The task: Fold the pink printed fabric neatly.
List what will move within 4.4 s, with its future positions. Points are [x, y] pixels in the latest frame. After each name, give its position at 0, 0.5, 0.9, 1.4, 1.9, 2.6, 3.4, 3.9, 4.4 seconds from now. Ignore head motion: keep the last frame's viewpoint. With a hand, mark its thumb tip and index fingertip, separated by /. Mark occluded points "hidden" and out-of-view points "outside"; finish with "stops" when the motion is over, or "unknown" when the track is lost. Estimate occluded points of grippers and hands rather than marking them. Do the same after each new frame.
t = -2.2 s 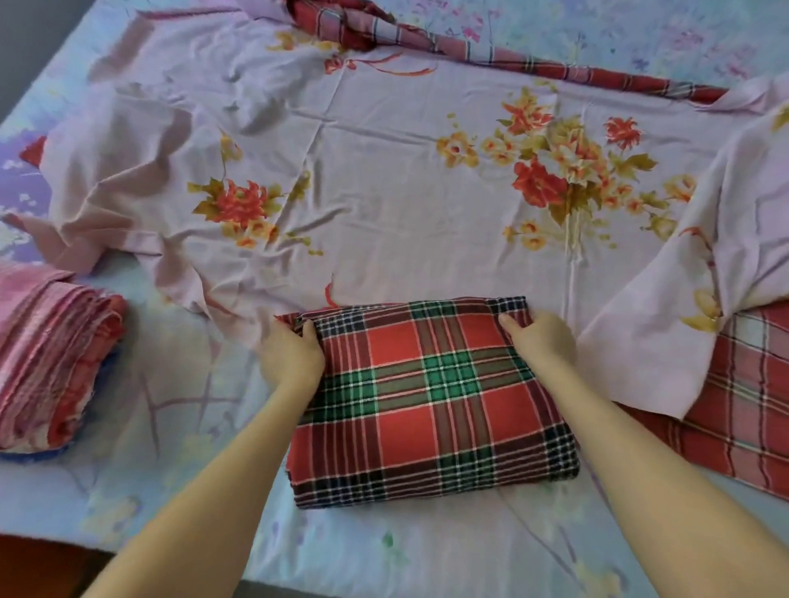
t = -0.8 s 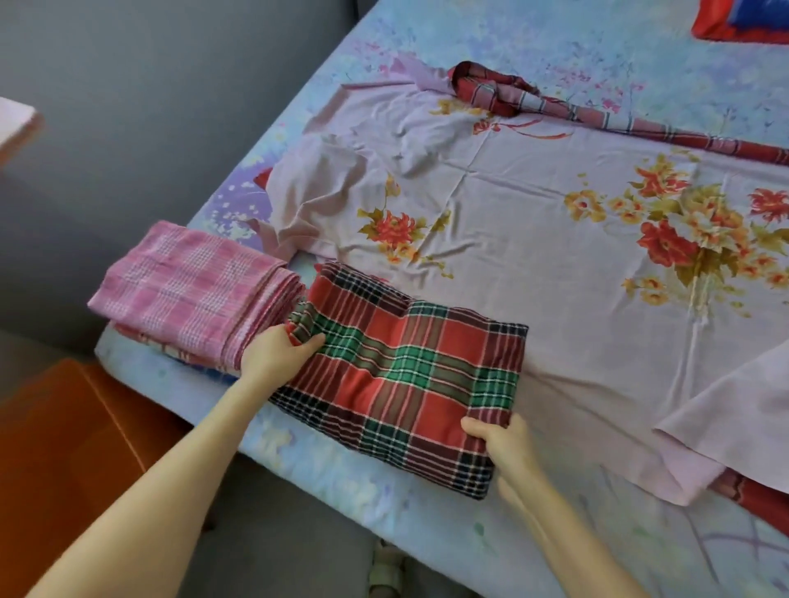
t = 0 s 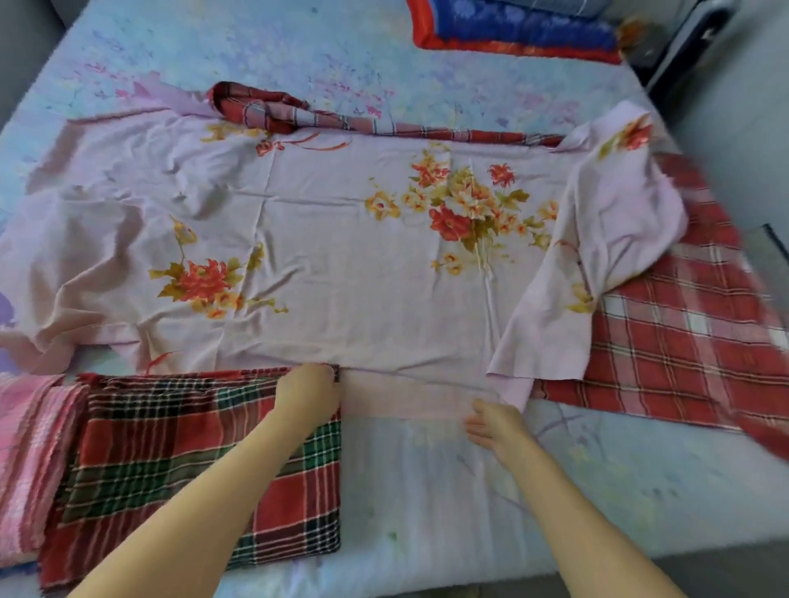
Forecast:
red and green plaid fabric: [197, 469] [357, 377] stops
pink floral printed fabric: [345, 247] [443, 256] [514, 242] [502, 193] [480, 210] [466, 208] [488, 236] [310, 246] [237, 209]
left hand: [334, 378]/[326, 382] [563, 363]/[563, 333] [638, 302]/[645, 307] [634, 249]/[620, 232] [659, 203]/[657, 206] [710, 122]/[684, 162] [766, 67]/[734, 85] [172, 117]/[172, 115] outside
right hand: [470, 405]/[467, 410] [589, 345]/[580, 349] [626, 312]/[598, 332] [737, 203]/[724, 199] [713, 237]/[698, 239] [701, 172]/[701, 170] [768, 56]/[756, 52] [307, 73]/[304, 57] outside

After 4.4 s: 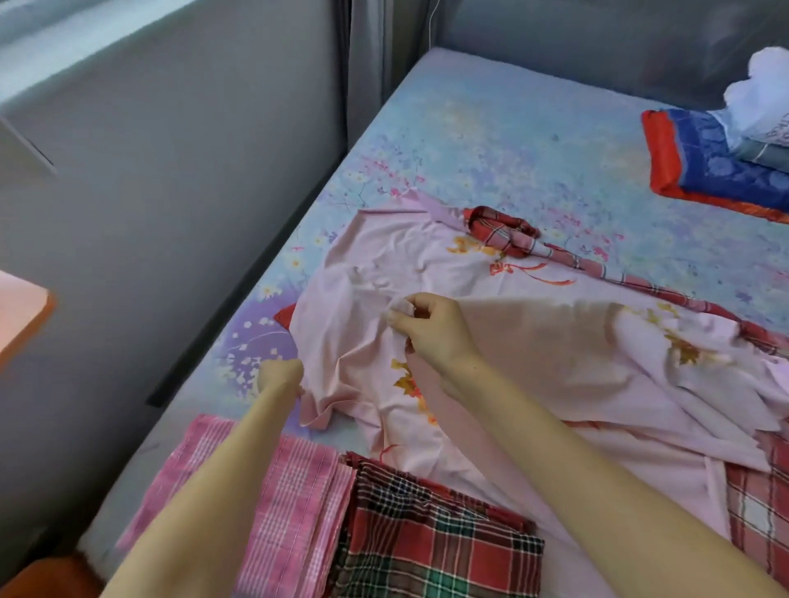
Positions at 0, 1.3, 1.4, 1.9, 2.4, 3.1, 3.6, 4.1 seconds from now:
pink floral printed fabric: [518, 370] outside outside hidden hidden hidden hidden hidden
left hand: [294, 374]/[295, 375] [728, 154]/[767, 126] outside unknown
right hand: [393, 315]/[397, 327] outside outside unknown

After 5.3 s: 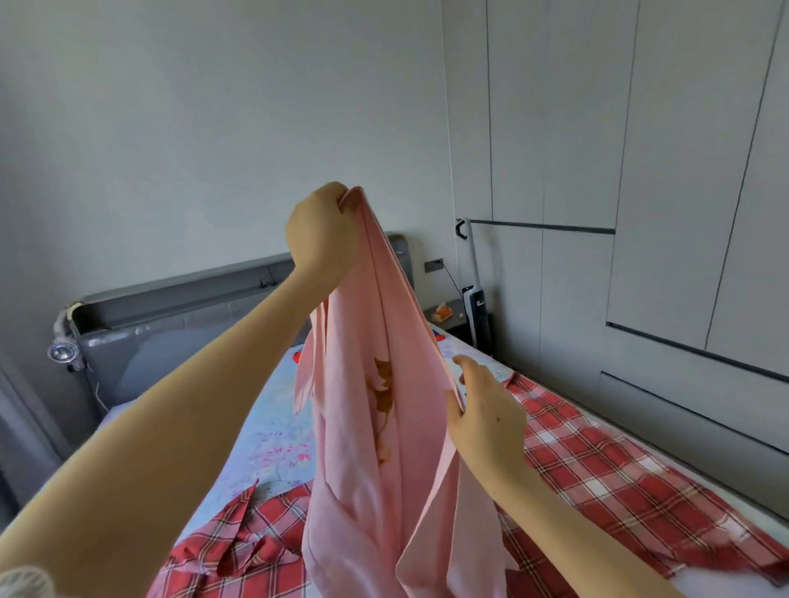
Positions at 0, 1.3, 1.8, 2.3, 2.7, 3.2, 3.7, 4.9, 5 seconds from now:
pink floral printed fabric: [394, 444] [462, 520] [370, 271] [357, 282] [429, 437] [514, 488] [509, 504] [413, 504] [413, 504]
left hand: [344, 186]/[345, 219] [329, 518]/[317, 508] [214, 185]/[212, 180] [219, 321]/[224, 326] [291, 546]/[303, 544] [466, 542]/[468, 544] outside [278, 578]/[283, 579] [274, 577]/[281, 577]
right hand: [447, 408]/[452, 372] [548, 403]/[545, 404] [451, 144]/[443, 140] [484, 240]/[478, 240] [560, 379]/[574, 384] [516, 588]/[478, 551] [546, 539]/[546, 552] [357, 519]/[359, 513] [349, 516]/[351, 517]

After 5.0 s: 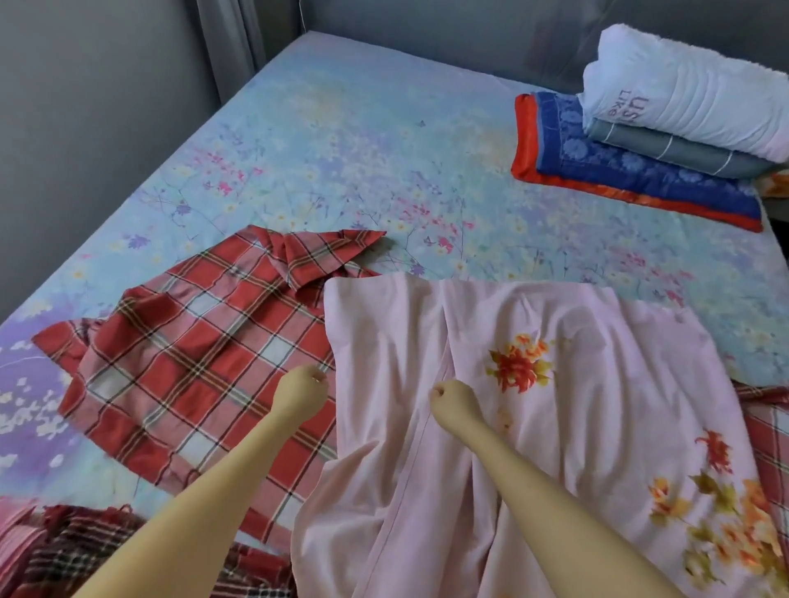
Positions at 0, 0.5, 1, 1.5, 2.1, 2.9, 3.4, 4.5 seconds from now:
pink floral printed fabric: [530, 444] [490, 391] [492, 379] [506, 382] [542, 441] [644, 575] outside outside
left hand: [318, 382]/[328, 386] [342, 314]/[340, 324] [319, 289]/[321, 297] [402, 299]/[396, 332] [419, 365]/[424, 345] [539, 348]/[549, 355] [529, 342]/[536, 317] outside
right hand: [441, 392]/[442, 406] [441, 353]/[462, 352] [459, 342]/[472, 350] [377, 371]/[355, 342] [474, 357]/[500, 322] [599, 389]/[645, 407] [665, 280]/[673, 288] outside

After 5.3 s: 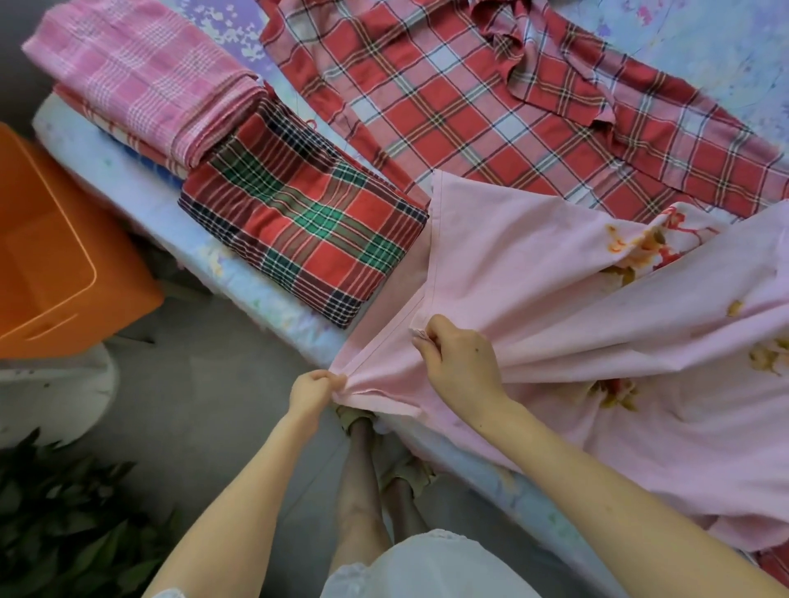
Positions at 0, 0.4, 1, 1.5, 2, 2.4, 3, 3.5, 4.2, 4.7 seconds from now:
pink floral printed fabric: [579, 351] [628, 368] outside outside hidden hidden hidden hidden hidden hidden
left hand: [346, 382]/[345, 386] [355, 351]/[346, 354] [582, 286]/[651, 265] outside unknown
right hand: [415, 331]/[435, 348] [403, 310]/[429, 329] outside unknown

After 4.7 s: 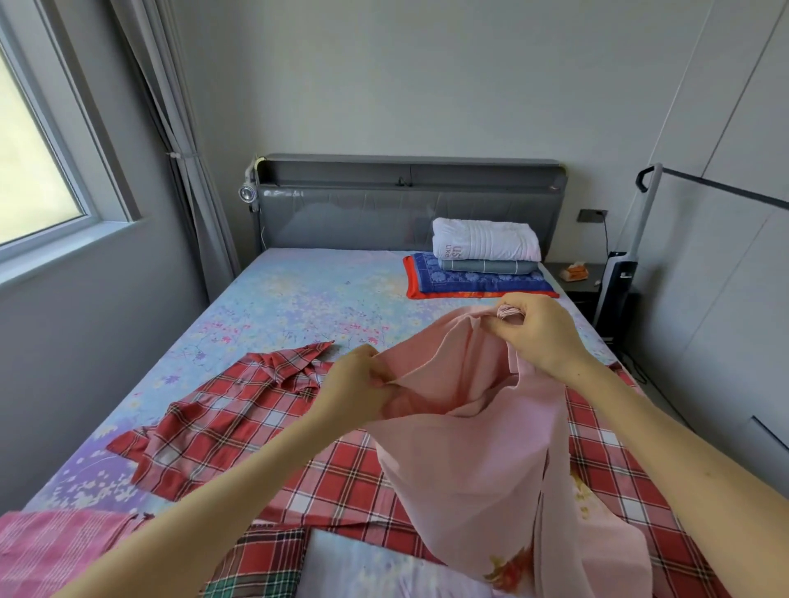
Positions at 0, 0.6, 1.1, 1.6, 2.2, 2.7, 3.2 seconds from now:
pink floral printed fabric: [493, 462] [503, 448] [487, 356] [512, 367] [490, 246] [459, 174] [452, 161]
left hand: [400, 384]/[391, 385] [375, 334]/[370, 344] [306, 243]/[305, 255] [335, 326]/[352, 334] [293, 134]/[294, 135] outside/[295, 1] [331, 105]/[336, 102]
right hand: [474, 314]/[484, 324] [509, 325]/[521, 332] [669, 210]/[636, 219] [643, 216]/[643, 206] [708, 22]/[704, 24] [704, 16]/[683, 18] [578, 108]/[567, 110]

